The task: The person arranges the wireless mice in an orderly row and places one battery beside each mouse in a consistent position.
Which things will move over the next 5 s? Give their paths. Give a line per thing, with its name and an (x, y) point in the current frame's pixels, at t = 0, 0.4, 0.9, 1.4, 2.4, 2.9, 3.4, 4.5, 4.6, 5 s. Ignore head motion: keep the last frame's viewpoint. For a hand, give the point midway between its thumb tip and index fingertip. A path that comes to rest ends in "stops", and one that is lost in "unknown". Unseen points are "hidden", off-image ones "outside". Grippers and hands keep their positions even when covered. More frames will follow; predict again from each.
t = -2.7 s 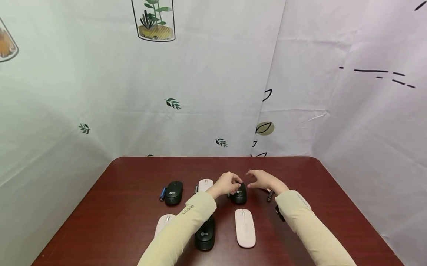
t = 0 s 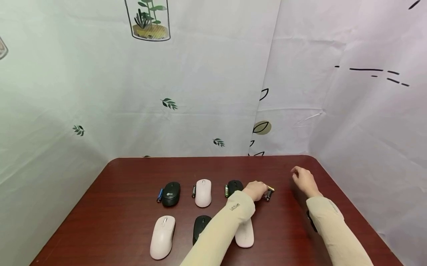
pink battery: hidden (265, 185) (262, 183) (259, 177) (239, 176) (218, 184) (201, 194) (157, 209) (155, 210) (150, 212)
left hand: (261, 197) (261, 194) (263, 188) (261, 180) (239, 178) (219, 187) (201, 198) (156, 211) (154, 212) (149, 214)
right hand: (293, 175) (289, 173) (278, 172) (269, 170) (243, 174) (230, 178) (214, 185) (168, 215) (164, 220) (155, 233)

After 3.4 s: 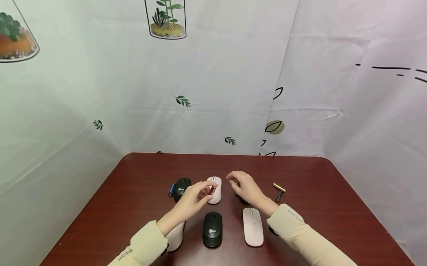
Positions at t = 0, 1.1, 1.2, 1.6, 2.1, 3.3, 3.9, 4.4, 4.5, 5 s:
pink battery: (212, 191) (169, 203) (167, 204) (163, 205) (161, 210) (162, 222) (161, 228) (161, 228) (160, 229) (163, 226)
left hand: (212, 194) (169, 205) (166, 206) (161, 208) (159, 214) (158, 226) (158, 227) (158, 226) (158, 226) (153, 215)
right hand: (225, 182) (180, 209) (176, 214) (167, 226) (168, 231) (167, 232) (166, 233) (166, 231) (165, 231) (176, 220)

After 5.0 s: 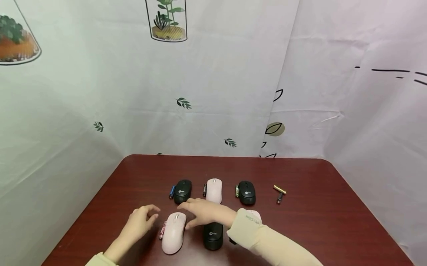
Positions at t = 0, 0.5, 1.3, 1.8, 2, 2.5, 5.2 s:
left hand: (154, 217) (154, 205) (188, 197) (211, 198) (216, 197) (244, 207) (275, 199)
right hand: (177, 222) (195, 209) (229, 192) (246, 186) (254, 184) (268, 179) (288, 177)

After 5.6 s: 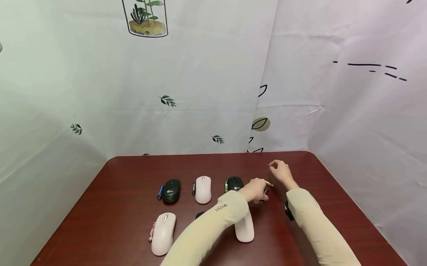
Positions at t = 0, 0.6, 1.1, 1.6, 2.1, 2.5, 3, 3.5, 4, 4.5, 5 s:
black battery: (266, 193) (259, 192) (250, 189) (241, 189) (234, 191) (224, 192) (212, 202) (199, 205) (194, 215) (191, 223) (191, 226)
left hand: (264, 201) (258, 200) (250, 194) (243, 193) (235, 196) (225, 197) (215, 206) (200, 206) (195, 213) (191, 221) (191, 223)
right hand: (270, 168) (264, 171) (261, 172) (255, 172) (251, 175) (244, 177) (230, 183) (213, 199) (199, 223) (197, 233) (197, 235)

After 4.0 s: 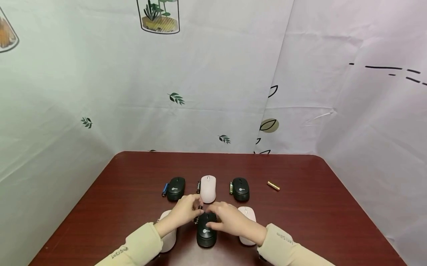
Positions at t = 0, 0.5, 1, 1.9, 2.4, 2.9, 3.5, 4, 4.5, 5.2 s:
black battery: (198, 214) (194, 223) (194, 226) (194, 232) (194, 232) (195, 234) (195, 233) stops
left hand: (199, 213) (194, 220) (195, 222) (192, 226) (191, 228) (192, 231) (193, 226) (203, 215) (230, 212) (244, 188)
right hand: (203, 223) (200, 233) (200, 235) (200, 235) (200, 236) (200, 234) (197, 232) (211, 214) (238, 190) (263, 176)

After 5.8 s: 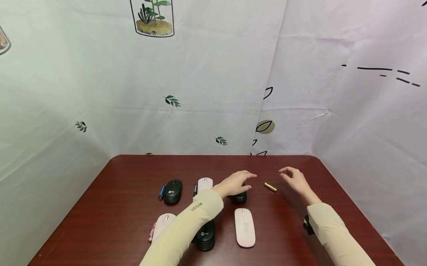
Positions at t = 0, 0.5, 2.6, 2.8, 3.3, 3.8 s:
gold battery: (270, 187) (270, 187) hidden hidden (257, 181) (248, 179)
left hand: (253, 182) (273, 185) (266, 194) (264, 191) (258, 185) (249, 182)
right hand: (280, 175) (285, 174) (281, 176) (280, 176) (274, 174) (266, 174)

